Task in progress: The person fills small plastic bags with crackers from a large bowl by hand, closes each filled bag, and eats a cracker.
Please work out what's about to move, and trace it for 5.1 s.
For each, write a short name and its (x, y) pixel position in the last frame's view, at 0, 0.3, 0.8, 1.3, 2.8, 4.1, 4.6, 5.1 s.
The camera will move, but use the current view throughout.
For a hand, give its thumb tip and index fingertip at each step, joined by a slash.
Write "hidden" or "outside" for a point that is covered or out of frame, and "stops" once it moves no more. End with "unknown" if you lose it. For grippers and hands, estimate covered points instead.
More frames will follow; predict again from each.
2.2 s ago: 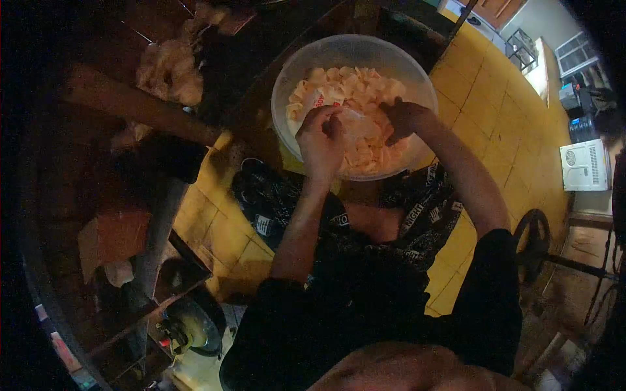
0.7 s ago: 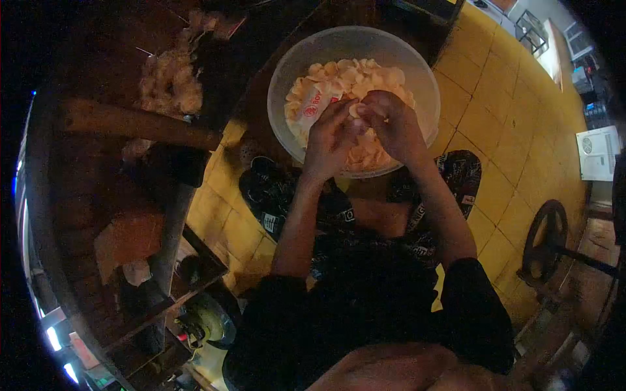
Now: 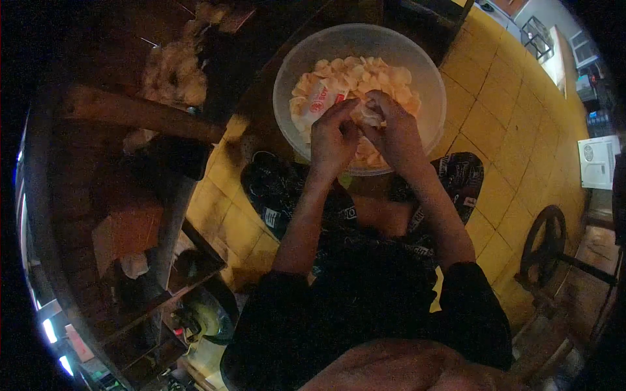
small clear plastic bag: (366, 122) (369, 134) (349, 128) (356, 125) (362, 132) (390, 109) (375, 125) (327, 99)
left hand: (349, 120)/(355, 100) (365, 121)/(365, 102) (325, 112)/(332, 103) (332, 111)/(334, 97) (343, 116)/(349, 101) (382, 121)/(383, 112) (364, 116)/(369, 111) (358, 100)/(366, 106)
right hand: (364, 123)/(370, 96) (374, 127)/(370, 90) (383, 121)/(385, 93) (386, 116)/(383, 106) (381, 124)/(372, 110) (388, 99)/(369, 90) (389, 105)/(381, 99) (390, 119)/(385, 117)

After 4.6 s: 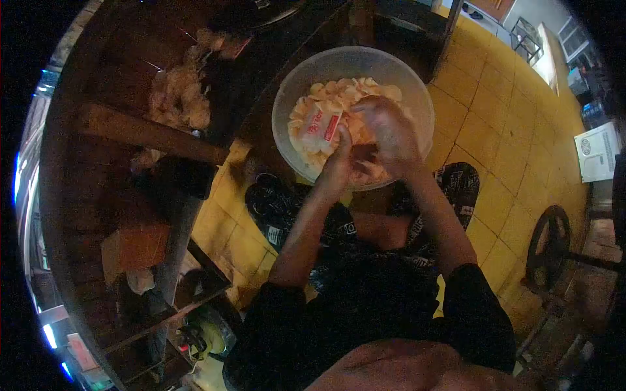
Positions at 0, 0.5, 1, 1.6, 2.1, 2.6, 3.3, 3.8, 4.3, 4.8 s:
small clear plastic bag: (364, 142) (318, 121) (311, 122) (372, 105) (365, 162) (366, 162) (360, 159) (357, 164) (365, 165) (363, 164)
left hand: (355, 134)/(360, 129) (347, 120)/(355, 124) (349, 132)/(358, 140) (353, 142)/(357, 152) (360, 141)/(358, 134) (359, 147)/(356, 143) (354, 145)/(350, 137) (345, 144)/(344, 134) (358, 144)/(357, 131) (357, 144)/(355, 131)
right hand: (374, 122)/(367, 117) (375, 135)/(372, 133) (393, 128)/(382, 136) (369, 153)/(360, 144) (370, 136)/(367, 128) (361, 136)/(364, 126) (357, 134)/(356, 128) (355, 144)/(352, 134) (361, 143)/(363, 133) (361, 140)/(361, 126)

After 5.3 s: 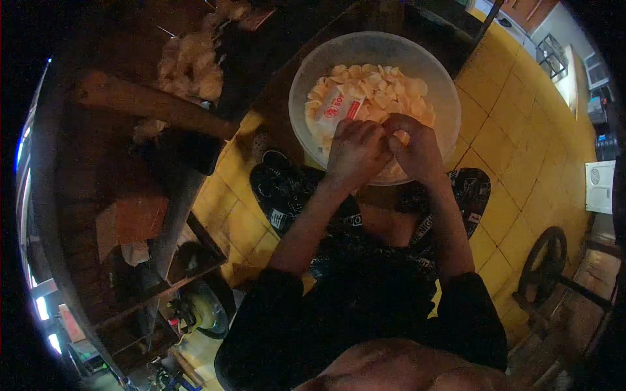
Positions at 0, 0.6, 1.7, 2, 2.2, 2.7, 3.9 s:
pack of plastic bags with red label: (338, 108) (338, 108) (338, 108) (338, 108) (338, 108) (338, 108) (348, 126)
left hand: (385, 147)/(380, 132) (380, 148)/(374, 138) (383, 145)/(386, 129) (389, 150)/(392, 135) (391, 151)/(392, 137) (294, 96)/(290, 75) (344, 122)/(344, 113)
right hand: (388, 139)/(389, 132) (387, 145)/(385, 135) (394, 138)/(396, 135) (400, 140)/(401, 137) (408, 138)/(407, 135) (404, 126)/(406, 111) (361, 121)/(360, 113)

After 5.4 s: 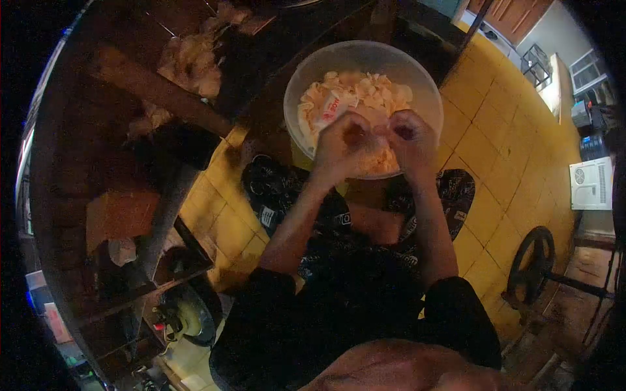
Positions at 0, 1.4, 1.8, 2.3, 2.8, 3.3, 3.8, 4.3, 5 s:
small clear plastic bag: (379, 140) (281, 109) (282, 109) (265, 125) (276, 128) (325, 115) (346, 110) (378, 134) (380, 148)
pack of plastic bags with red label: (334, 109) (329, 117) (321, 110) (377, 94) (370, 97) stops
handful of crackers: hidden hidden hidden hidden hidden (336, 155) (367, 129) (383, 122) (387, 125)
left hand: (371, 133)/(364, 127) (264, 108)/(268, 105) (263, 108)/(264, 105) (237, 125)/(244, 122) (250, 126)/(255, 117) (310, 100)/(315, 90) (335, 107)/(337, 97) (374, 135)/(378, 108) (380, 150)/(388, 123)
right hand: (383, 126)/(389, 124) (347, 128)/(337, 115) (334, 121)/(328, 111) (339, 111)/(325, 89) (327, 150)/(306, 124) (350, 158)/(340, 139) (376, 124)/(373, 112) (381, 118)/(384, 108) (383, 127)/(386, 110)

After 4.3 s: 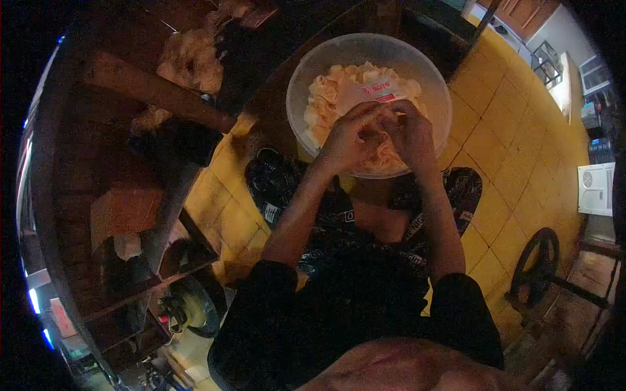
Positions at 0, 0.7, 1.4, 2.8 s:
small clear plastic bag: (383, 132) (385, 147) (386, 147) (354, 129)
left hand: (380, 133)/(383, 105) (385, 149)/(395, 121) (372, 139)/(381, 112) (343, 112)/(345, 103)
right hand: (387, 115)/(390, 105) (389, 125)/(393, 107) (385, 120)/(387, 101) (377, 157)/(370, 136)

